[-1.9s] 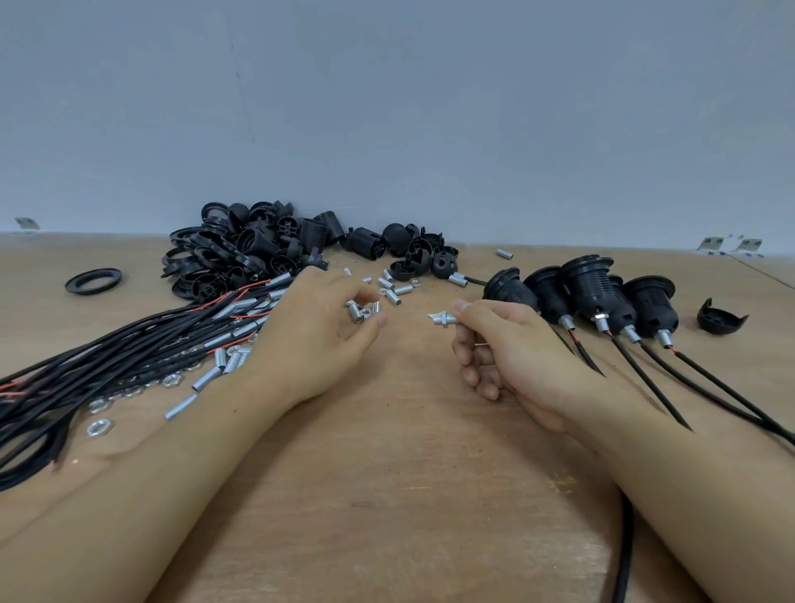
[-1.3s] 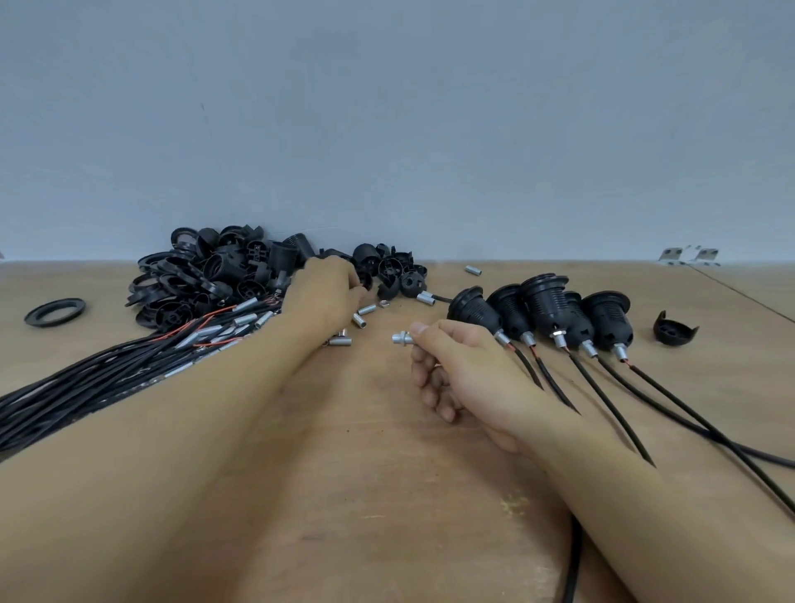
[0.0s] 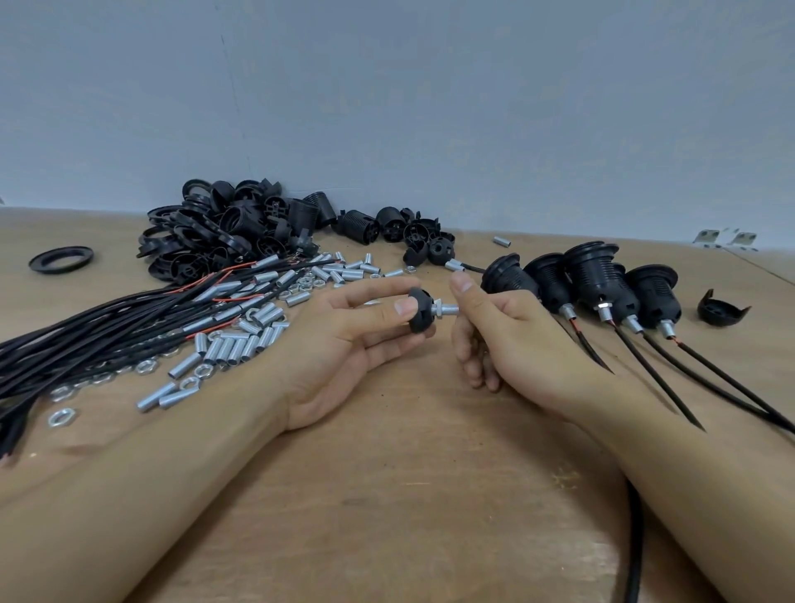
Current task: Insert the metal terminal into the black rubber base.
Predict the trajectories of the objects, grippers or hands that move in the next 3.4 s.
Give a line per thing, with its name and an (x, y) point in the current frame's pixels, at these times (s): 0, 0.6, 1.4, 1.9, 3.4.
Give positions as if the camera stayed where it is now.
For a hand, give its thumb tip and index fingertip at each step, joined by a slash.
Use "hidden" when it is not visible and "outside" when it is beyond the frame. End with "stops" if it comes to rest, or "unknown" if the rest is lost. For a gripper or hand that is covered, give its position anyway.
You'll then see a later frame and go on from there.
left hand: (411, 311)/(422, 288) (411, 307)/(422, 288) (414, 307)/(424, 289) (410, 305)/(421, 288) (423, 332)/(428, 269)
right hand: (450, 272)/(455, 354) (436, 289)/(439, 317) (446, 287)/(452, 339) (438, 293)/(443, 331) (441, 284)/(465, 337)

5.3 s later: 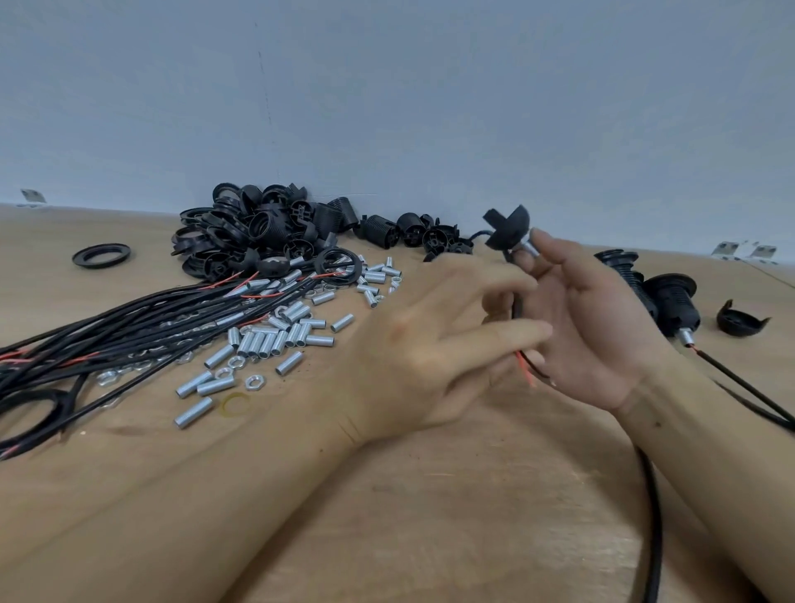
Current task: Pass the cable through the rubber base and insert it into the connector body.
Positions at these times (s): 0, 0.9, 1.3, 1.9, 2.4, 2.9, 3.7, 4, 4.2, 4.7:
black domed base cap: (508, 229) (416, 258) (439, 303) (425, 306) stops
black cable with red and black leads: (517, 311) (496, 289) (531, 245) (490, 312) (613, 194) (629, 224) (630, 228) (633, 233) (631, 236) (626, 232)
left hand: (516, 326)/(543, 303) (454, 263)/(422, 235) (473, 320)/(465, 283) (454, 316)/(452, 295) (456, 319)/(439, 287) (448, 325)/(431, 290) (454, 331)/(437, 295) (449, 332)/(434, 295) (452, 335)/(437, 299) (451, 326)/(439, 291)
right hand: (529, 232)/(534, 267) (490, 280)/(465, 279) (527, 242)/(503, 257) (479, 302)/(465, 325) (579, 214)/(576, 201) (675, 169)/(620, 217) (638, 193)/(590, 232) (648, 200)/(598, 233) (655, 199)/(606, 232) (647, 189)/(598, 226)

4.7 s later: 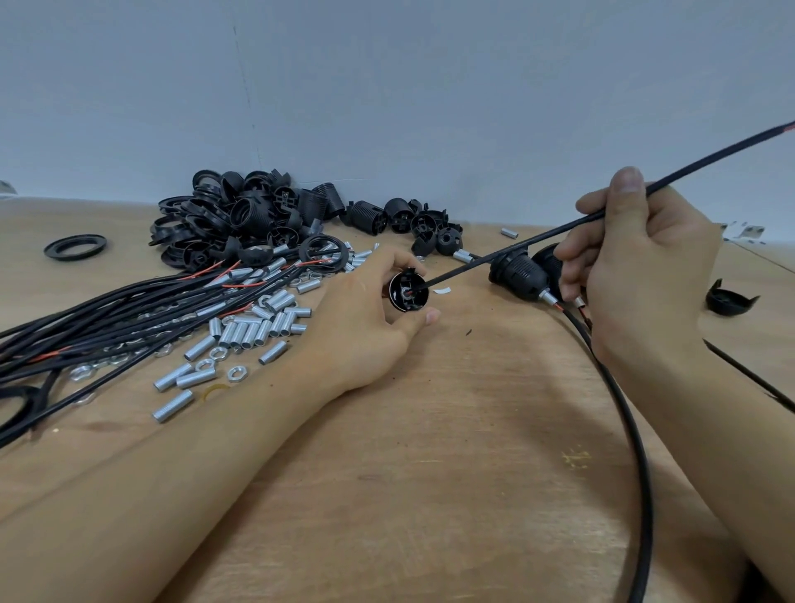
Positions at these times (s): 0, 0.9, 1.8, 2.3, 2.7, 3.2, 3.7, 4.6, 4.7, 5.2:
threaded metal terminal with nut: hidden (459, 265) (511, 258) hidden hidden hidden hidden hidden hidden hidden
black domed base cap: (407, 291) (482, 256) (536, 244) (596, 247) (555, 284) (520, 316) (495, 339) (495, 347) (494, 345) hidden
black cable with red and black leads: (615, 209) (519, 239) (489, 271) (587, 242) (608, 300) (630, 357) (638, 356) (671, 370) (665, 367) (633, 362)
black cylindrical connector body: (364, 218) (364, 218) (364, 218) (364, 218) (364, 218) (364, 218) (373, 218) (392, 301) (393, 302) (396, 309)
left hand: (439, 311)/(425, 276) (436, 280)/(443, 240) (456, 284)/(472, 250) (399, 269)/(393, 259) (330, 248)/(325, 239) (362, 258)/(358, 240) (359, 218)/(368, 198) (438, 319)/(413, 303) (444, 317)/(413, 303) (436, 323)/(418, 307)
right hand: (636, 163)/(587, 203) (475, 245)/(477, 229) (528, 215)/(509, 200) (524, 193)/(506, 170) unknown

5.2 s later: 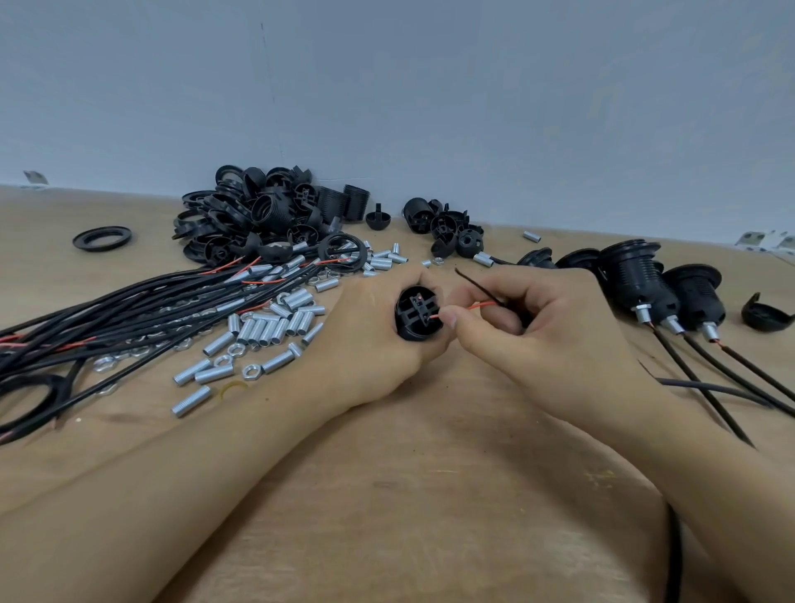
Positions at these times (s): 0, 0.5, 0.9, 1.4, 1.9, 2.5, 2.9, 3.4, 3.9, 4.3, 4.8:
black domed base cap: hidden hidden hidden (500, 368) hidden hidden hidden hidden hidden hidden (499, 390)
black cable with red and black leads: (671, 382) (645, 383) (623, 376) (656, 384) (649, 390) (640, 394) (639, 392) (658, 386) (660, 384) (667, 393) (671, 398)
black cylindrical connector body: (417, 313) (421, 326) (418, 331) (419, 319) (417, 322) (422, 325) (421, 337) (425, 344) (429, 342) (431, 345) (427, 322)
left hand: (457, 329)/(438, 311) (436, 338)/(439, 321) (430, 343)/(432, 333) (450, 330)/(436, 311) (440, 332)/(432, 321) (431, 343)/(437, 321) (430, 339)/(433, 319) (438, 346)/(437, 324) (443, 352)/(443, 334) (444, 352)/(452, 328) (449, 334)/(453, 320)
right hand: (443, 312)/(448, 321) (436, 331)/(449, 348) (425, 342)/(445, 356) (456, 291)/(436, 263) (438, 315)/(438, 317) (442, 317)/(445, 317) (439, 327)/(444, 333) (441, 329)/(446, 336) (444, 324)/(449, 329) (439, 327)/(444, 337) (444, 305)/(446, 312)

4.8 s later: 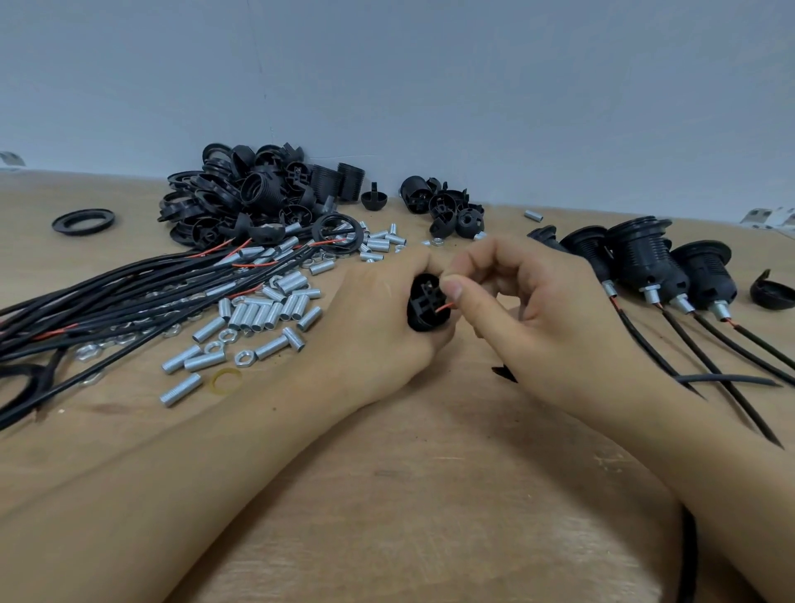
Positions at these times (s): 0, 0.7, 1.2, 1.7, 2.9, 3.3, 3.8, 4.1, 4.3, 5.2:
black domed base cap: (506, 373) (500, 371) (496, 369) hidden (533, 355) (532, 368) stops
black cable with red and black leads: (689, 378) (671, 380) (678, 382) (670, 381) (711, 385) (612, 373) (507, 327) (740, 386) (738, 386) (710, 381)
left hand: (450, 316)/(455, 300) (455, 323)/(447, 309) (460, 324)/(458, 295) (463, 325)/(471, 292) (470, 316)/(470, 249) (462, 307)/(454, 296) (470, 316)/(457, 277) (467, 321)/(451, 285) (474, 321)/(451, 286) (469, 319)/(461, 285)
right hand: (446, 285)/(448, 292) (442, 287)/(441, 295) (448, 285)/(447, 289) (444, 287)/(443, 289) (492, 227)/(467, 266) (520, 233)/(521, 258) (467, 267)/(462, 284) (450, 304)/(450, 300) (451, 303)/(444, 295) (460, 290)/(451, 289)

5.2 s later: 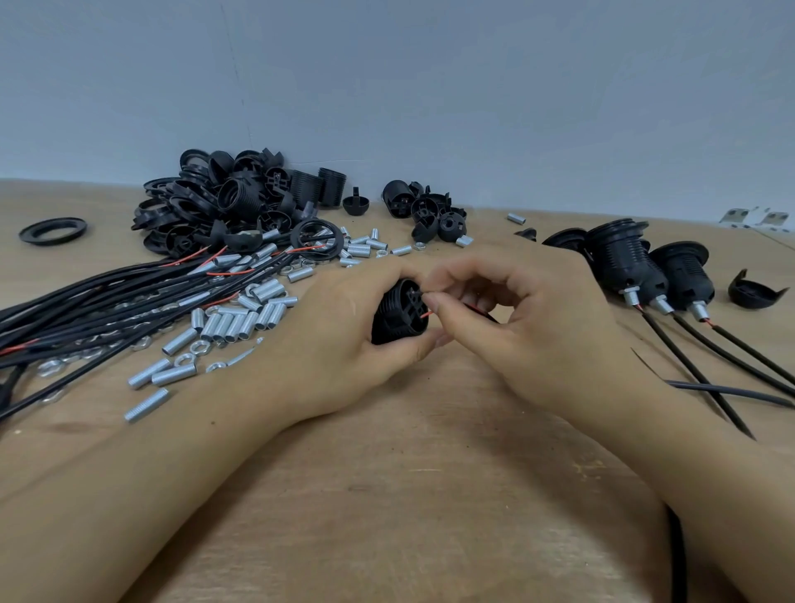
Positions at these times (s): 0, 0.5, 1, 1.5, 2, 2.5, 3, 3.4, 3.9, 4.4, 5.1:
black cable with red and black leads: (683, 385) (691, 388) (714, 390) (732, 394) (741, 393) (723, 392) (718, 391) (718, 390) (729, 392) (722, 391) (710, 394)
black cylindrical connector body: (400, 312) (402, 319) (404, 325) (409, 333) (410, 322) (411, 329) (417, 333) (418, 338) (410, 315) (407, 301) (404, 312)
left hand: (446, 325)/(438, 290) (453, 341)/(445, 301) (457, 348)/(428, 330) (460, 353)/(429, 338) (461, 345)/(447, 310) (463, 341)/(431, 331) (464, 338)/(439, 323) (470, 355)/(443, 321) (456, 326)/(436, 280) (441, 326)/(425, 267) (429, 340)/(437, 280)
right hand: (435, 297)/(426, 295) (438, 307)/(431, 315) (428, 306)/(424, 309) (432, 316)/(432, 320) (435, 308)/(434, 314) (431, 311)/(428, 316) (431, 314)/(430, 320) (431, 313)/(431, 316) (446, 293)/(440, 295) (449, 285)/(444, 266) (438, 308)/(424, 295)

